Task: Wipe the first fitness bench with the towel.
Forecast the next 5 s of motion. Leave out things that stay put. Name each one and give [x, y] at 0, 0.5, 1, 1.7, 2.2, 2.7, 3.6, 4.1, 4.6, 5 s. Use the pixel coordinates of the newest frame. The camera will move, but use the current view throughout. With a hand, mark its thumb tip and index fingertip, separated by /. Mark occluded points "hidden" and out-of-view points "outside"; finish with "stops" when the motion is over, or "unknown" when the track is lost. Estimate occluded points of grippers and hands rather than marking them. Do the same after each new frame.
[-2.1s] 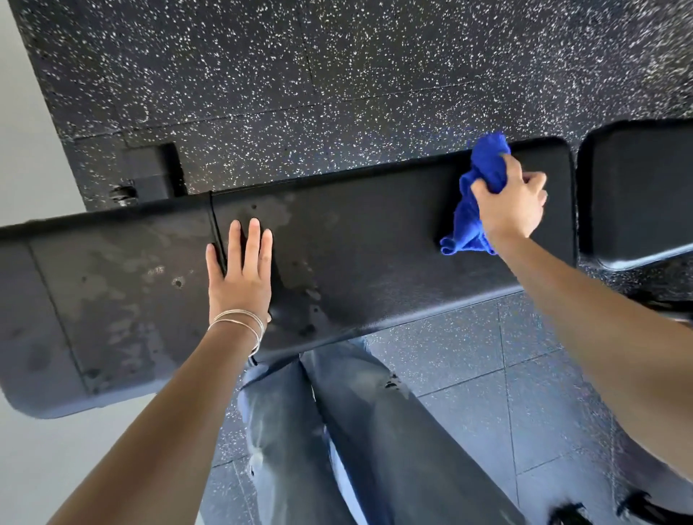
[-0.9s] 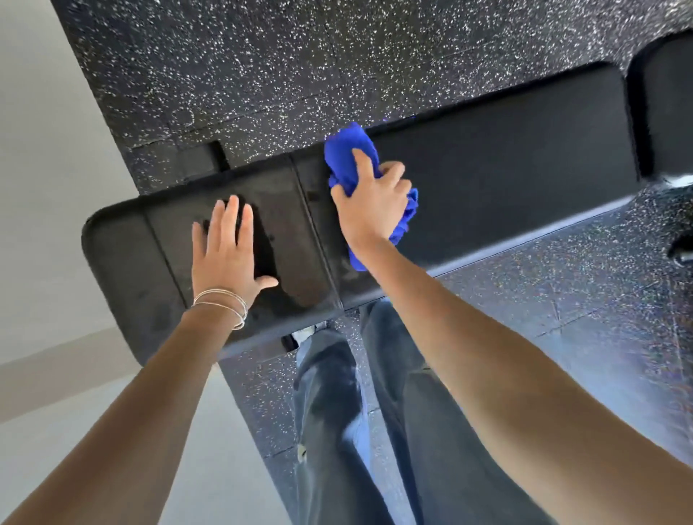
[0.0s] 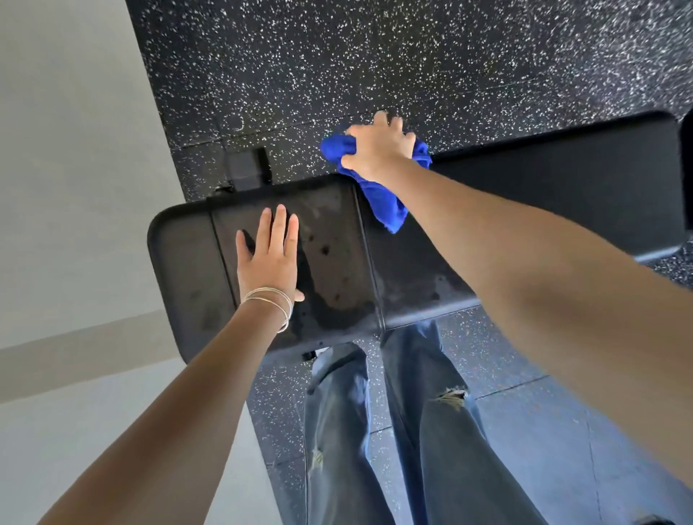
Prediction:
blue towel: [375, 178] [394, 283] [470, 284] [533, 262] [415, 274] [359, 316] [314, 277] [290, 262] [274, 276] [276, 301]
left hand: [300, 297]/[286, 214] [301, 297]/[289, 214] [299, 298]/[292, 242] [313, 328]/[298, 257] [309, 328]/[295, 256] [290, 324]/[276, 256] [244, 310]/[214, 236] [221, 296]/[206, 233] [188, 287]/[182, 232] [191, 297]/[179, 233]
right hand: [347, 156]/[352, 136] [384, 311]/[380, 276] [459, 283]/[479, 261] [529, 259]/[549, 236] [393, 282]/[406, 248] [359, 348]/[341, 311] [306, 289]/[307, 257] [276, 256]/[273, 226] [268, 303]/[259, 268] [272, 328]/[256, 295]

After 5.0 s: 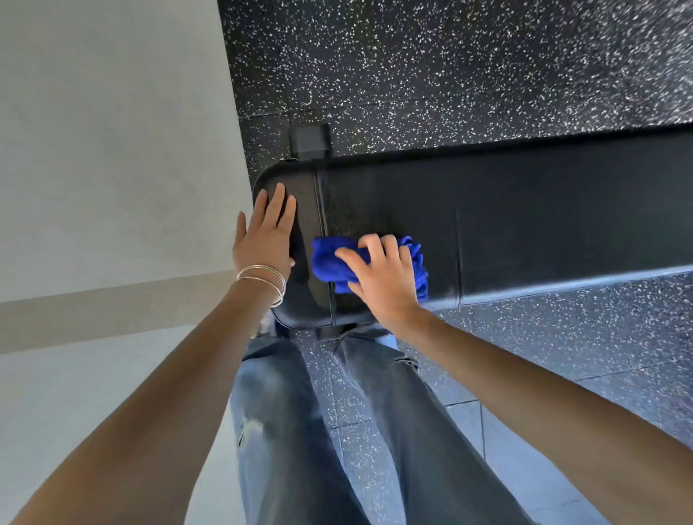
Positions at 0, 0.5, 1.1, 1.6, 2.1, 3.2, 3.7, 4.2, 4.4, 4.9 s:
blue towel: [366, 265] [344, 184] [393, 306] [397, 312] [354, 328] [287, 161] [300, 311] [320, 191] [329, 290] [382, 174]
left hand: [285, 254]/[284, 190] [291, 256]/[290, 193] [312, 284]/[345, 238] [307, 290]/[345, 249] [301, 289]/[341, 247] [207, 123]/[248, 93] [239, 180]/[275, 147] [269, 189]/[294, 146] [292, 202]/[313, 153] [293, 200]/[315, 150]
right hand: [358, 291]/[349, 257] [330, 172]/[338, 140] [395, 315]/[419, 295] [393, 323]/[417, 311] [363, 337]/[381, 316] [281, 133]/[296, 122] [287, 317]/[318, 303] [299, 191]/[323, 170] [314, 288]/[338, 271] [370, 156]/[384, 134]

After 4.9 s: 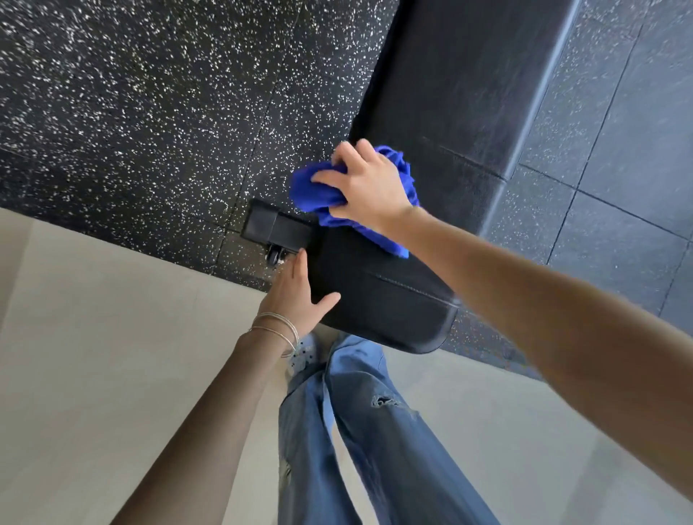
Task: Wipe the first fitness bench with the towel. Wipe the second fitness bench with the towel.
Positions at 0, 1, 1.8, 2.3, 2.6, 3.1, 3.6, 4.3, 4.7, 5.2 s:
blue towel: [355, 197] [409, 129] [470, 177] [377, 342] [416, 423] outside hidden hidden hidden hidden
left hand: [335, 288]/[297, 243] [338, 290]/[300, 243] [347, 287]/[315, 236] [307, 360]/[299, 293] [283, 406]/[292, 327] outside unknown
right hand: [334, 200]/[319, 175] [396, 115]/[407, 83] [464, 164]/[484, 136] [361, 361]/[376, 330] [402, 430]/[423, 383] outside unknown

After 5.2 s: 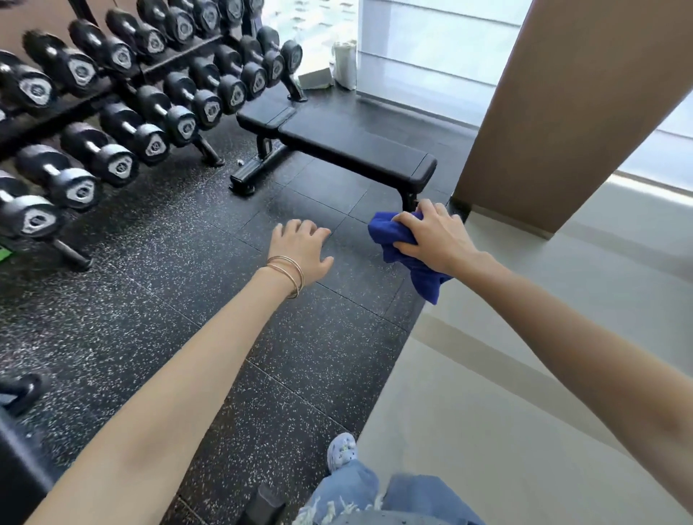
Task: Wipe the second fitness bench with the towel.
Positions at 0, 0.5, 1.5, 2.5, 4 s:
blue towel: [408, 250] [440, 197] [442, 126] [434, 98] [408, 134]
left hand: [332, 253]/[326, 225] [375, 200]/[370, 178] [399, 124]/[394, 106] [393, 88]/[394, 77] [384, 130]/[391, 124]
right hand: [394, 241]/[398, 218] [428, 189]/[431, 173] [432, 119]/[433, 111] [422, 93]/[431, 90] [406, 131]/[413, 132]

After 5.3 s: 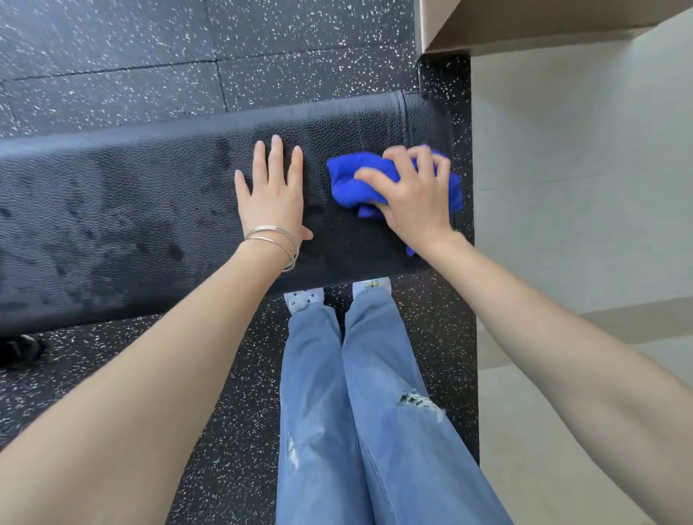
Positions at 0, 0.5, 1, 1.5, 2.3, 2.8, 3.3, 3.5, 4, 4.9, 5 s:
blue towel: [388, 189] [402, 128] [413, 222] [421, 140] [433, 204] [371, 143] [320, 146] [399, 131] [254, 159] [299, 259] [327, 284]
left hand: [307, 237]/[291, 145] [305, 234]/[290, 144] [306, 236]/[288, 145] [307, 234]/[288, 144] [307, 233]/[289, 147] [199, 232]/[165, 139] [198, 234]/[163, 140] [199, 235]/[163, 141] [198, 238]/[164, 142] [216, 285]/[170, 194] [215, 285]/[168, 193]
right hand: [376, 192]/[368, 178] [384, 117]/[393, 91] [401, 217]/[412, 195] [406, 125]/[420, 99] [426, 185]/[445, 168] [353, 112]/[377, 90] [294, 141]/[301, 108] [389, 106]/[412, 87] [230, 164]/[240, 133] [289, 286]/[277, 258] [324, 300]/[307, 291]

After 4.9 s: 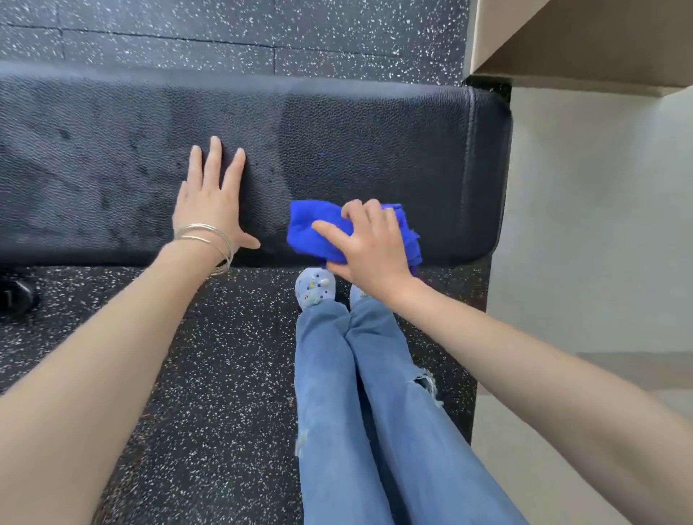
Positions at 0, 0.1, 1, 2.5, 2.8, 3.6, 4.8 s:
blue towel: [349, 233] [370, 263] [267, 229] [297, 111] [166, 115] [228, 109] [183, 208]
left hand: [258, 247]/[234, 146] [258, 247]/[232, 145] [199, 243]/[188, 148] [127, 192]/[87, 83] [125, 194]/[86, 84] [127, 191]/[84, 83] outside
right hand: [333, 258]/[327, 228] [364, 279]/[349, 267] [242, 237]/[259, 211] [291, 71]/[319, 68] [134, 94]/[148, 65] [197, 77]/[219, 61] [178, 243]/[154, 203]

